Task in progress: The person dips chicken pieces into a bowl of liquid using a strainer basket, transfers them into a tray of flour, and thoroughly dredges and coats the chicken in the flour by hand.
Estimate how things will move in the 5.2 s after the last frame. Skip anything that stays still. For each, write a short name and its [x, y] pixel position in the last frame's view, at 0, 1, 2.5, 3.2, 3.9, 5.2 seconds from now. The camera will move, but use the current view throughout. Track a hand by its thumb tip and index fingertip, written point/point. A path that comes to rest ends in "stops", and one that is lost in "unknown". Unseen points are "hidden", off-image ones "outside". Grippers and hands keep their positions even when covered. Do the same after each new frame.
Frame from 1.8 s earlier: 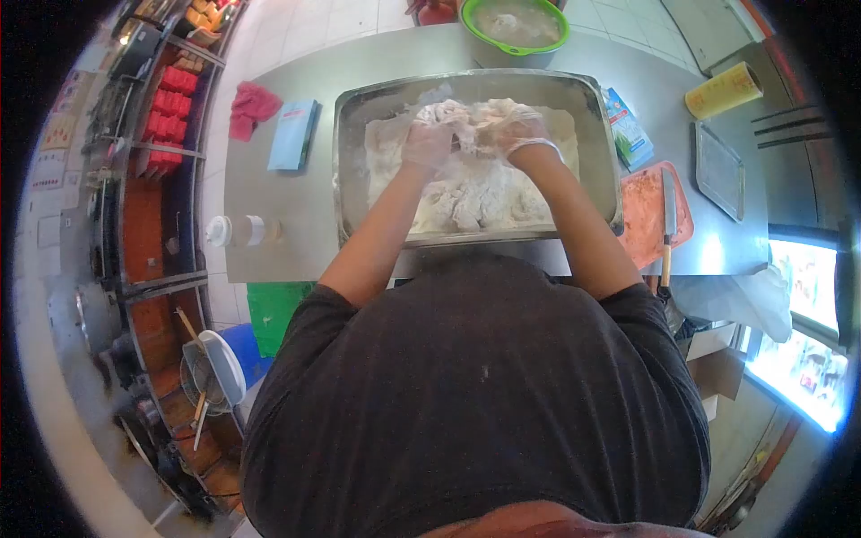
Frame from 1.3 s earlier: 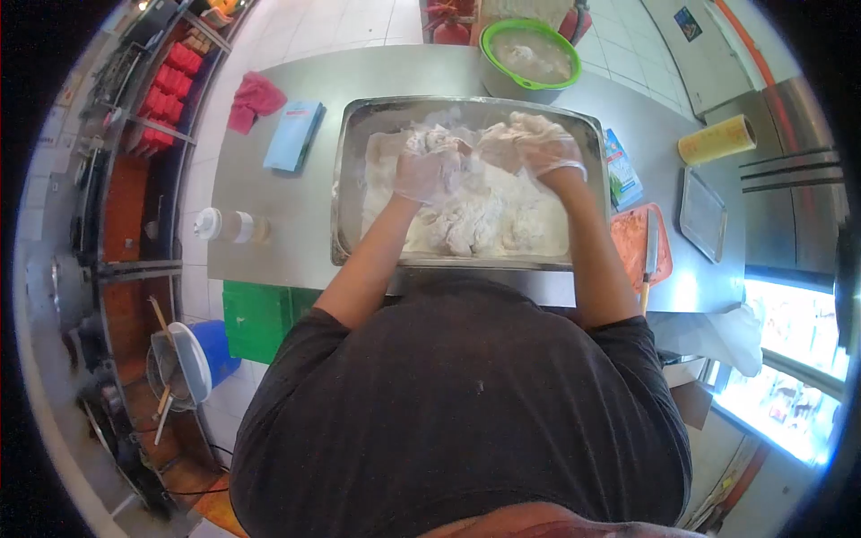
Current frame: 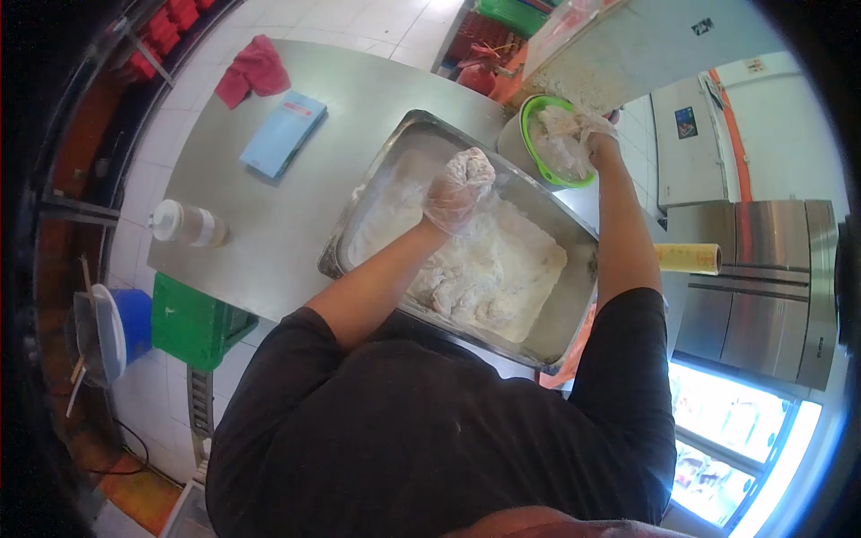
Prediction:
flour-coated chicken piece: [470, 169] [472, 172] [587, 151] hidden hidden hidden
left hand: [486, 173]/[482, 161] [490, 177]/[488, 167] [594, 153]/[588, 144] [590, 151]/[582, 142] [578, 148]/[572, 136] [506, 231]/[512, 232]
right hand: [587, 145]/[589, 132] [548, 124]/[557, 121] [536, 338]/[544, 327] [536, 339]/[543, 332] [535, 336]/[543, 331] [507, 238]/[509, 210]

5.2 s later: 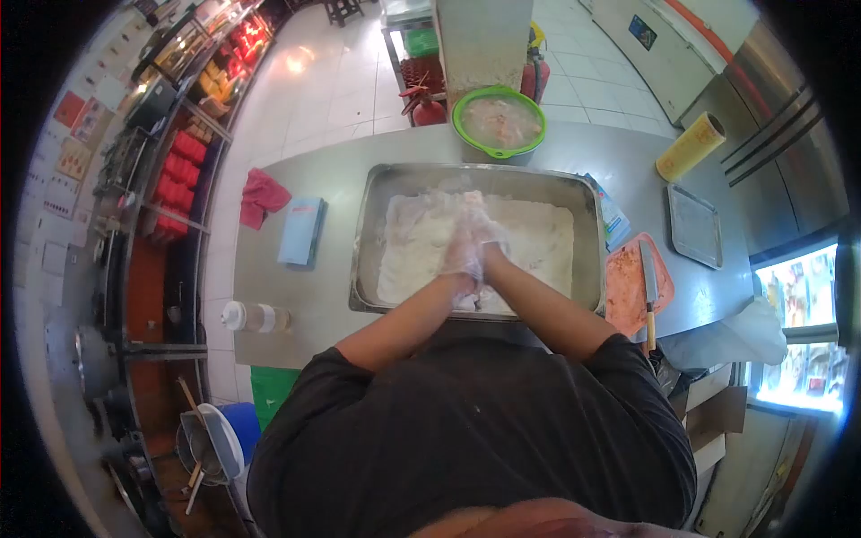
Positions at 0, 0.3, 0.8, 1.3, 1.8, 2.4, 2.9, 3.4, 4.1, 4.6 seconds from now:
left hand: [462, 214]/[478, 214] [459, 217]/[485, 221] [424, 214]/[407, 207] [422, 243]/[429, 235] [450, 231]/[443, 237] [406, 265]/[409, 258] [412, 247]/[405, 242] [409, 264]/[402, 253] [429, 266]/[413, 268] [414, 290]/[426, 275]
right hand: [454, 218]/[449, 198] [453, 222]/[444, 206] [491, 216]/[489, 213] [470, 236]/[462, 231] [493, 232]/[488, 237] [486, 243]/[474, 234] [443, 224]/[443, 211] [461, 236]/[464, 231] [475, 279]/[476, 265] [456, 293]/[456, 268]

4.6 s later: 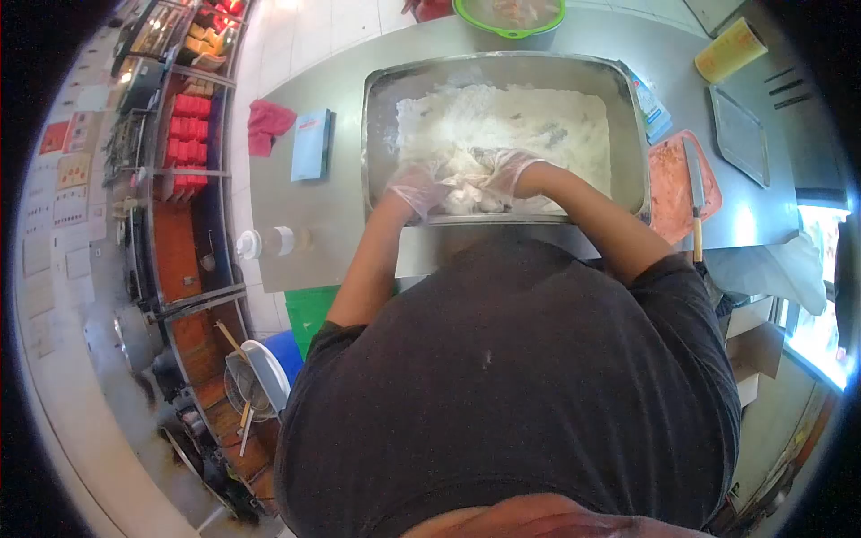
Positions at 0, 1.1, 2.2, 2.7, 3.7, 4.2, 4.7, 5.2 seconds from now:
green plastic strainer basket: [510, 13] [510, 13] outside outside outside outside stops
batch of wet chicken pieces: [513, 11] [513, 11] outside [509, 2] outside outside outside outside
left hand: [432, 186]/[446, 168] [442, 79]/[486, 84] [432, 103]/[459, 107] [423, 90]/[454, 95] outside outside outside outside
right hand: [475, 181]/[474, 156] [447, 104]/[448, 102] [510, 5]/[497, 17] [517, 11]/[519, 7] [546, 3]/[540, 6] outside outside/[549, 2] [553, 4]/[557, 6]

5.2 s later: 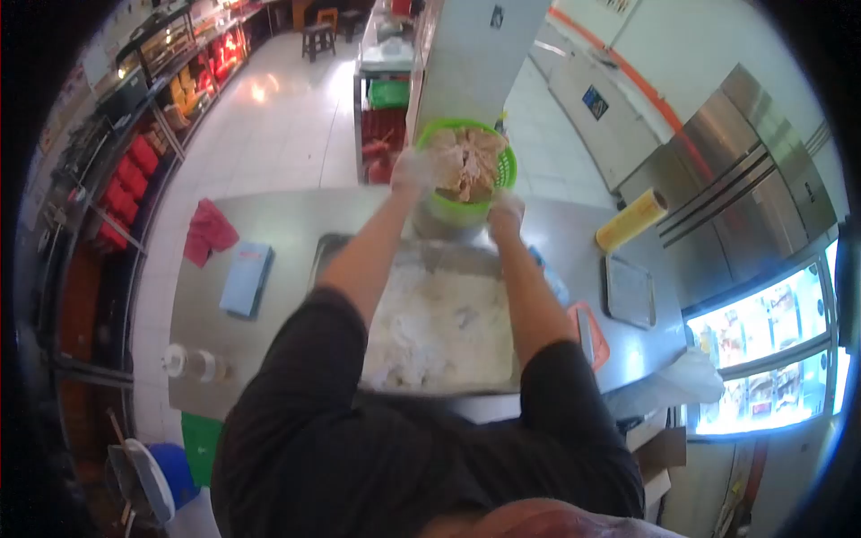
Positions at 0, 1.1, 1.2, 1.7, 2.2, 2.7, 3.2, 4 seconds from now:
green plastic strainer basket: [465, 164] [465, 181] [466, 195] [454, 290] [461, 295] [480, 264] [509, 257] [460, 178]
batch of wet chicken pieces: [467, 161] [459, 190] [455, 204] [446, 301] [488, 323] stops
left hand: [430, 165]/[425, 160] [425, 177]/[423, 177] [422, 181]/[420, 178] [482, 269]/[474, 257] [517, 283]/[509, 271] [530, 307]/[524, 300] [554, 306]/[544, 298] [382, 293]/[380, 296]
right hand: [496, 203]/[498, 204] [494, 225]/[494, 228] [497, 236]/[493, 237] [447, 324]/[441, 333] [450, 323]/[442, 326] [460, 320]/[456, 330] [470, 311]/[462, 314] [471, 209]/[470, 211]

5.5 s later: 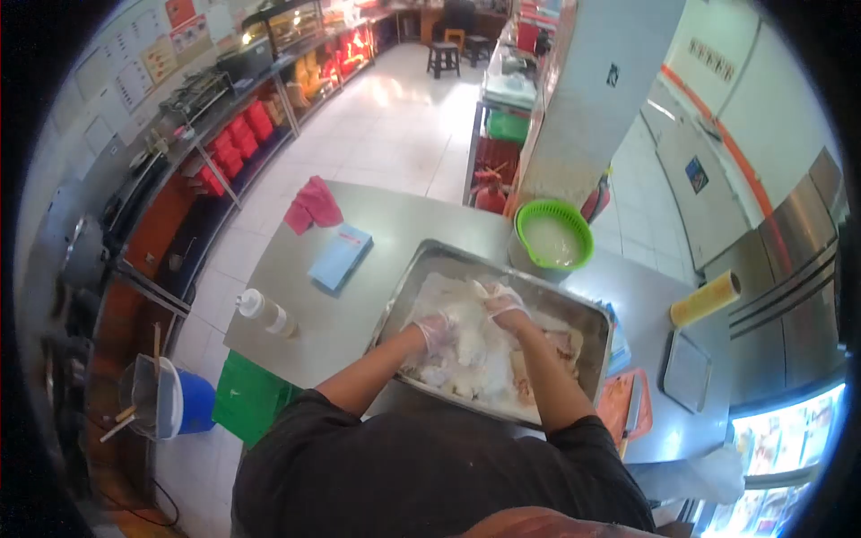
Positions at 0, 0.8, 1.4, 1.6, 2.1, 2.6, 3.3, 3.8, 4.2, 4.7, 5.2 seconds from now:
flour-coated chicken piece: hidden hidden hidden hidden hidden hidden [499, 325] [501, 307] [502, 301] [566, 219] [550, 240]
flour-coated chicken piece: hidden hidden hidden hidden hidden hidden [440, 287] [457, 298] [463, 296] [447, 299] [453, 289]
left hand: [456, 346]/[449, 331] [447, 328]/[448, 313] [464, 321]/[467, 316] [439, 349]/[459, 340] [447, 317]/[442, 310] [462, 322]/[462, 318] [448, 302]/[448, 296] [467, 309]/[464, 304] [463, 319]/[464, 310] [459, 307]/[457, 302] [456, 304]/[464, 289]
right hand: [476, 300]/[476, 289] [467, 344]/[471, 339] [466, 370]/[476, 360] [466, 371]/[476, 361] [496, 341]/[502, 330] [500, 340]/[502, 334] [495, 346]/[494, 339] [495, 315]/[494, 310] [487, 309]/[492, 302] [548, 218]/[551, 214] [554, 235]/[557, 222]

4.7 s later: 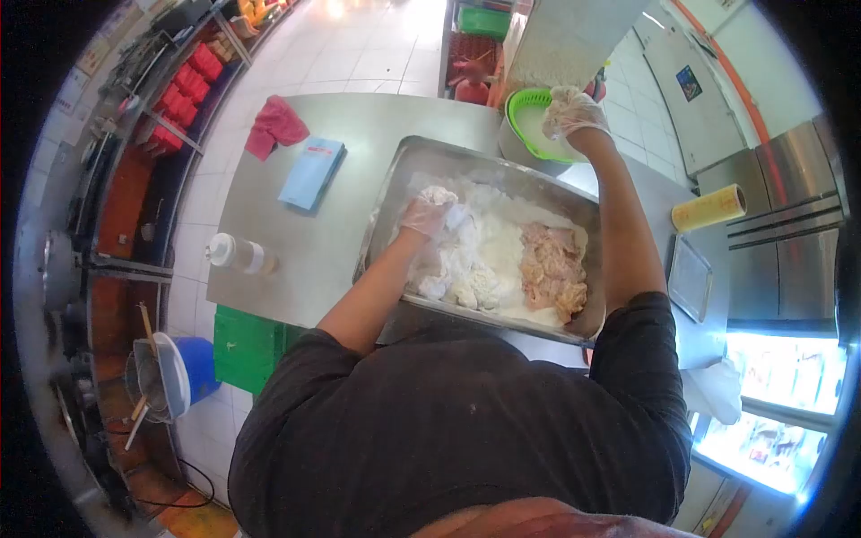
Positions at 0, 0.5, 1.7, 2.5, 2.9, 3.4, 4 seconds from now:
flour-coated chicken piece: [565, 108] [545, 131] stops
flour-coated chicken piece: [437, 199] [443, 187] [449, 206] [417, 241] [438, 218] [438, 235] [429, 222]
flour-coated chicken piece: hidden hidden hidden [458, 256] [482, 235] [510, 235] [494, 234]
left hand: [453, 207]/[450, 202] [449, 203]/[455, 186] [455, 221]/[451, 213] [427, 268]/[426, 260] [442, 240]/[454, 230] [449, 247]/[446, 232] [435, 234]/[434, 225]
right hand: [549, 104]/[551, 101] [556, 124]/[557, 110] [510, 282]/[512, 270] [463, 281]/[472, 272] [487, 250]/[490, 237] [495, 248]/[502, 234] [488, 243]/[492, 237]

